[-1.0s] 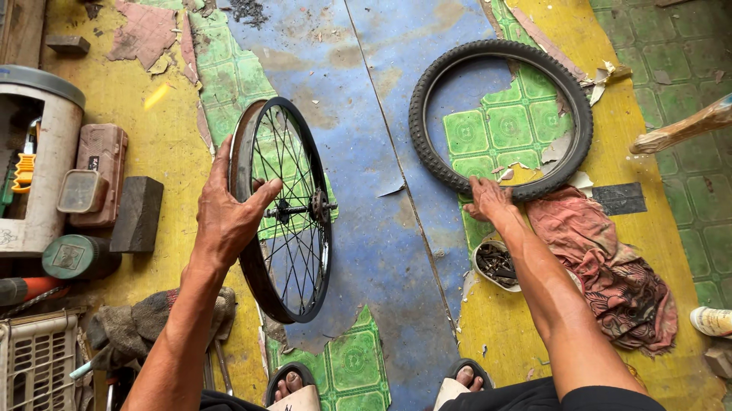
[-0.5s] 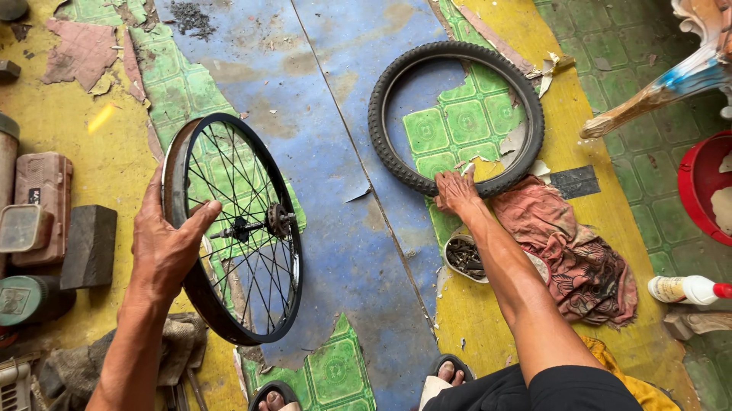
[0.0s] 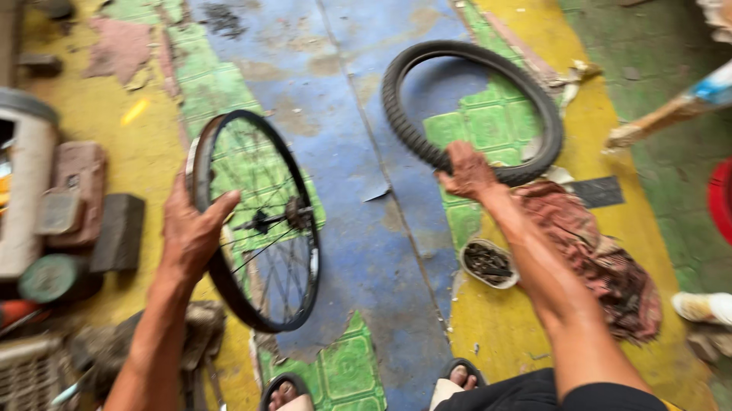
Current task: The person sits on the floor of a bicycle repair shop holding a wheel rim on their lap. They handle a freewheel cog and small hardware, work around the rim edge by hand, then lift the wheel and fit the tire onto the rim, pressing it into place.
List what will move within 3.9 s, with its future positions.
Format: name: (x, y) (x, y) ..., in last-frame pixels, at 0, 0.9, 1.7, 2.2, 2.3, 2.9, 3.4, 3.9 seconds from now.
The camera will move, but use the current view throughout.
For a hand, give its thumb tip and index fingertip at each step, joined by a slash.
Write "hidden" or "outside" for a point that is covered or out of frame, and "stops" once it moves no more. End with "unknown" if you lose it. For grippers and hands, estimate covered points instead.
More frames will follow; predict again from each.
black spoked bicycle wheel rim: (255, 221) (243, 226) (222, 237) (226, 232) (224, 233) (228, 236) (237, 242) (320, 235)
black knobby bicycle tire: (471, 113) (417, 111) (245, 200) (219, 234) (216, 235) (231, 234) (234, 244) (320, 238)
left hand: (237, 191)/(204, 150) (214, 194)/(178, 163) (144, 200)/(143, 191) (69, 218)/(134, 195) (65, 220)/(130, 196) (93, 220)/(130, 208) (133, 236)/(144, 229) (237, 235)/(246, 234)
right hand: (436, 174)/(448, 153) (438, 109)/(453, 75) (204, 251)/(225, 230) (175, 327)/(190, 290) (170, 333)/(180, 292) (344, 234)/(350, 243) (327, 258)/(323, 258) (395, 255)/(388, 253)

